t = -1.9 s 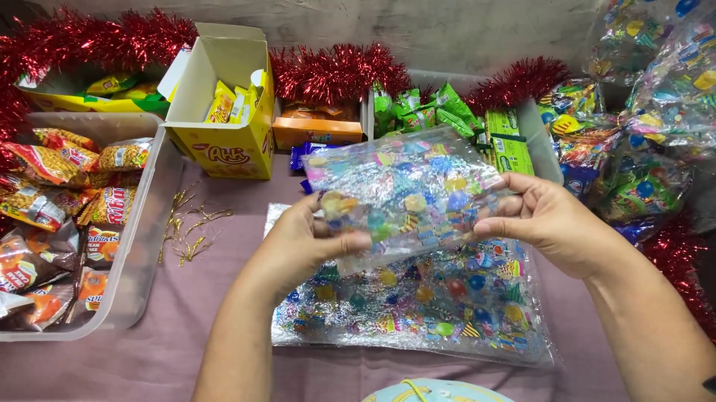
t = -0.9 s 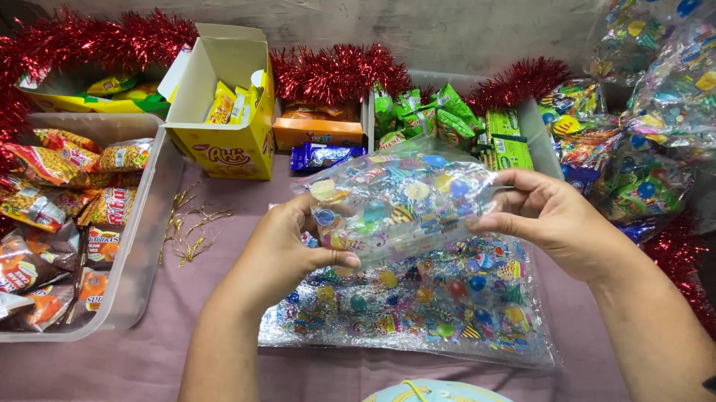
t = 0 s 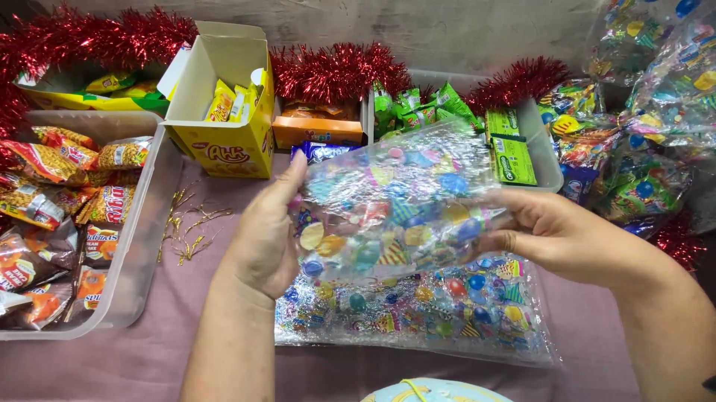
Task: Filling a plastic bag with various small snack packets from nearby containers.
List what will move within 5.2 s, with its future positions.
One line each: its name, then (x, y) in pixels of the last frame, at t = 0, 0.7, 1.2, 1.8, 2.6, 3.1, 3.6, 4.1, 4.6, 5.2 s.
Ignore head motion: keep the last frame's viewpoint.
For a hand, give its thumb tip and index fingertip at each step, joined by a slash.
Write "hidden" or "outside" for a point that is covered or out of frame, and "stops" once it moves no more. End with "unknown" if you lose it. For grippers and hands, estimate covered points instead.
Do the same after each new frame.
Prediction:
clear balloon-print plastic bag: (397, 203) (398, 200) (409, 219) (423, 260) (443, 252) (438, 257) (434, 276) (439, 267) (427, 271) (427, 260)
left hand: (306, 155)/(343, 168) (311, 154)/(332, 159) (333, 163)/(335, 159) (386, 173)/(389, 174) (412, 134)/(398, 186) (415, 134)/(382, 183) (382, 134)/(353, 180) (387, 132)/(353, 178) (417, 134)/(380, 177) (370, 158)/(345, 164)
right hand: (485, 236)/(448, 206) (480, 212)/(473, 213) (489, 184)/(474, 180) (512, 161)/(517, 140) (490, 152)/(488, 171) (486, 150)/(494, 176) (491, 182)/(508, 198) (509, 159)/(506, 173) (462, 193)/(468, 208) (509, 164)/(514, 181)

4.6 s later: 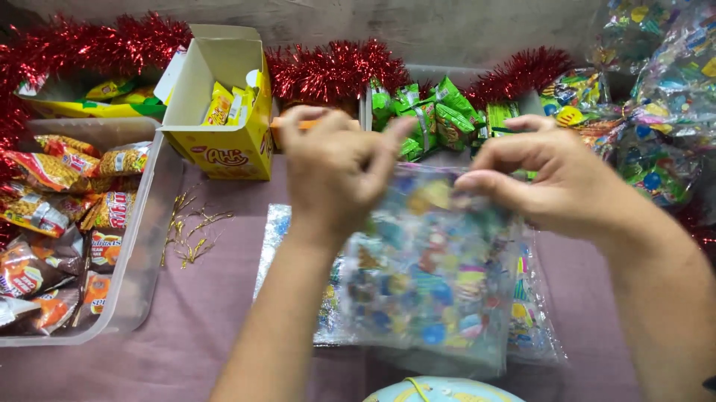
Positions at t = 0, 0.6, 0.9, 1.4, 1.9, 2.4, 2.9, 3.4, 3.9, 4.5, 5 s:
clear balloon-print plastic bag: (427, 268) (427, 257) (425, 245) (435, 261) (422, 219) (427, 200) (452, 189) (452, 259) (431, 257) (419, 243) (411, 230)
left hand: (416, 129)/(379, 173) (368, 155)/(343, 160) (381, 171)/(362, 129) (403, 153)/(407, 164) (328, 129)/(333, 138) (404, 231)/(388, 187) (390, 273)/(373, 222) (390, 174)/(396, 175) (413, 169)/(413, 173) (362, 149)/(367, 159) (385, 169)/(378, 145)
right hand: (463, 189)/(470, 204) (511, 158)/(516, 175) (500, 184)/(505, 143) (477, 184)/(483, 200) (489, 204)/(479, 183) (480, 233)/(488, 175) (494, 230)/(479, 187) (517, 182)/(490, 182) (472, 187)/(452, 161) (499, 167)/(490, 176) (464, 180)/(443, 157)

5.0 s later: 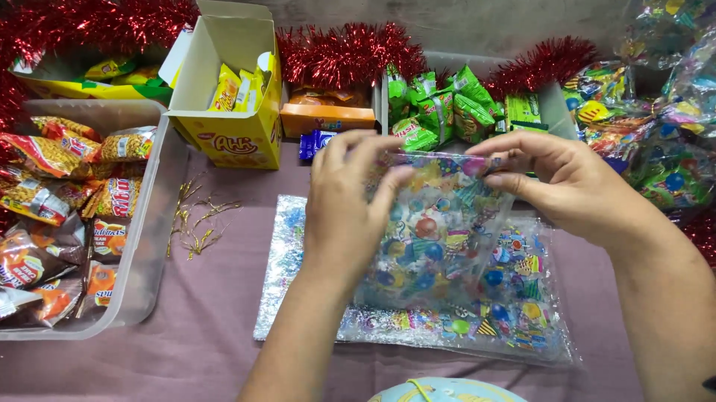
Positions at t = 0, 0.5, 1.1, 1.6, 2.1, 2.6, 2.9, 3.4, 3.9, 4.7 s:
clear balloon-print plastic bag: (431, 232) (434, 237) (446, 233) (444, 229) (446, 232) (457, 247) (452, 248) (451, 258) (446, 253) (415, 259)
flat green Gopotato packet: (542, 151) (542, 151) (542, 151) (537, 140) (571, 131) (513, 136) (506, 167) (486, 222) (478, 263) (447, 279)
left hand: (408, 169)/(401, 143) (437, 171)/(426, 169) (461, 190)/(448, 186) (459, 186)/(445, 184) (467, 187)/(455, 183) (491, 203)/(465, 195) (472, 192)/(454, 184) (470, 195)/(447, 191) (467, 190)/(434, 185) (461, 196)/(444, 169)
right hand: (488, 181)/(466, 156) (508, 193)/(481, 175) (524, 159)/(520, 155) (532, 163)/(530, 158) (589, 129)/(591, 121) (531, 101)/(534, 91) (504, 142)/(490, 140) (495, 173)/(491, 197) (496, 191)/(487, 193) (467, 192)/(455, 191)

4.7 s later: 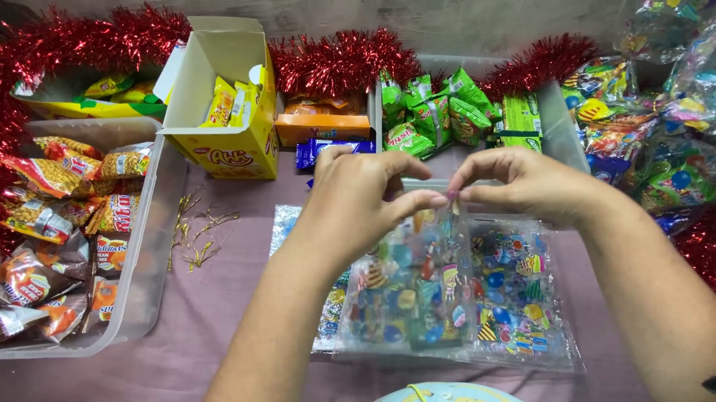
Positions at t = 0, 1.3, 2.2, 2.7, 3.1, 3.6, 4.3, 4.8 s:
clear balloon-print plastic bag: (408, 268) (401, 269) (423, 255) (430, 239) (417, 215) (429, 231) (425, 252) (417, 264)
puffy bright green snack packet: (469, 122) (465, 134) (410, 274) hidden hidden hidden hidden hidden
left hand: (448, 206)/(433, 178) (417, 192)/(432, 189) (431, 195)/(411, 150) (417, 270)/(393, 211) (405, 245)/(380, 204) (395, 243)/(378, 231) (360, 193)/(357, 199) (350, 188)/(378, 187)
right hand: (461, 198)/(448, 197) (497, 119)/(516, 90) (462, 216)/(446, 216) (471, 182)/(457, 174) (489, 189)/(535, 118) (432, 270)/(435, 233) (446, 271)/(444, 239) (485, 207)/(481, 177)

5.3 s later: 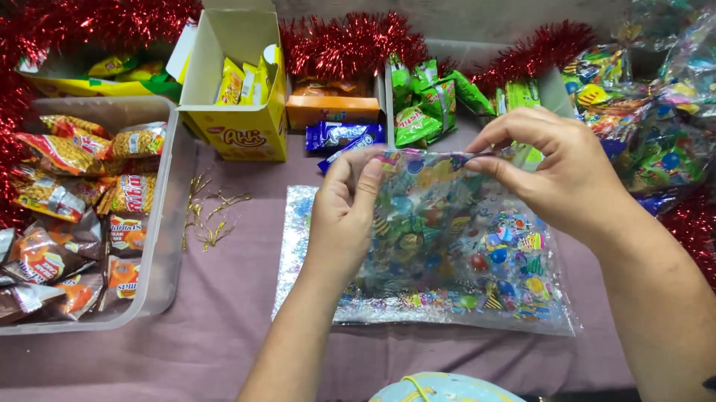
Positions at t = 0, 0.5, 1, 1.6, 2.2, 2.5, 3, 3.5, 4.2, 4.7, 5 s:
clear balloon-print plastic bag: (420, 223) (420, 219) (415, 218) (403, 210) (405, 209) (400, 208) (400, 212) (403, 212) (406, 219) (409, 215) (408, 220)
blue Goriorio cookie packet: (349, 150) (349, 150) (349, 150) (349, 150) (349, 150) (349, 150) (351, 129) (340, 127) (364, 59) (363, 51) (377, 98)
left hand: (375, 166)/(386, 151) (363, 176)/(407, 145) (392, 163)/(380, 170) (367, 147)/(365, 154) (339, 174)/(312, 134) (324, 162)/(315, 125) (340, 158)/(312, 130) (352, 157)/(345, 150) (379, 83)/(365, 78) (370, 30)/(360, 37) (408, 107)/(403, 103)
right hand: (468, 166)/(473, 154) (433, 179)/(428, 153) (433, 183)/(438, 178) (457, 177)/(466, 165) (432, 187)/(423, 183) (426, 186)/(421, 183) (425, 183)/(420, 179) (428, 187)/(420, 177) (427, 183)/(420, 176) (419, 193)/(418, 176) (420, 194)/(414, 167)

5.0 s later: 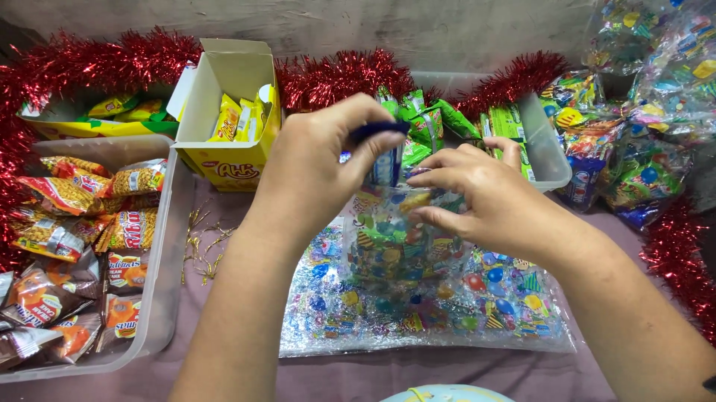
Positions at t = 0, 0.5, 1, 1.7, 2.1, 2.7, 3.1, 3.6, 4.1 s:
clear balloon-print plastic bag: (405, 246) (404, 244) (404, 244) (425, 240) (433, 223) (443, 245) (463, 251) (458, 251) (435, 240)
blue Goriorio cookie packet: (380, 154) (377, 191) (387, 194) (402, 198) (412, 191) hidden hidden hidden hidden
left hand: (402, 141)/(396, 137) (370, 194)/(353, 178) (414, 221)/(372, 127) (416, 245)/(424, 221) (380, 250)/(369, 228) (413, 287)/(423, 251) (411, 269)/(427, 251) (428, 270)/(447, 246) (436, 246)/(429, 202)
right hand: (416, 220)/(408, 193) (416, 220)/(411, 204) (415, 225)/(402, 202) (427, 169)/(423, 154) (455, 151)/(458, 155) (462, 195)/(450, 190) (478, 172)/(461, 172) (442, 198)/(431, 211) (468, 203)/(448, 191)

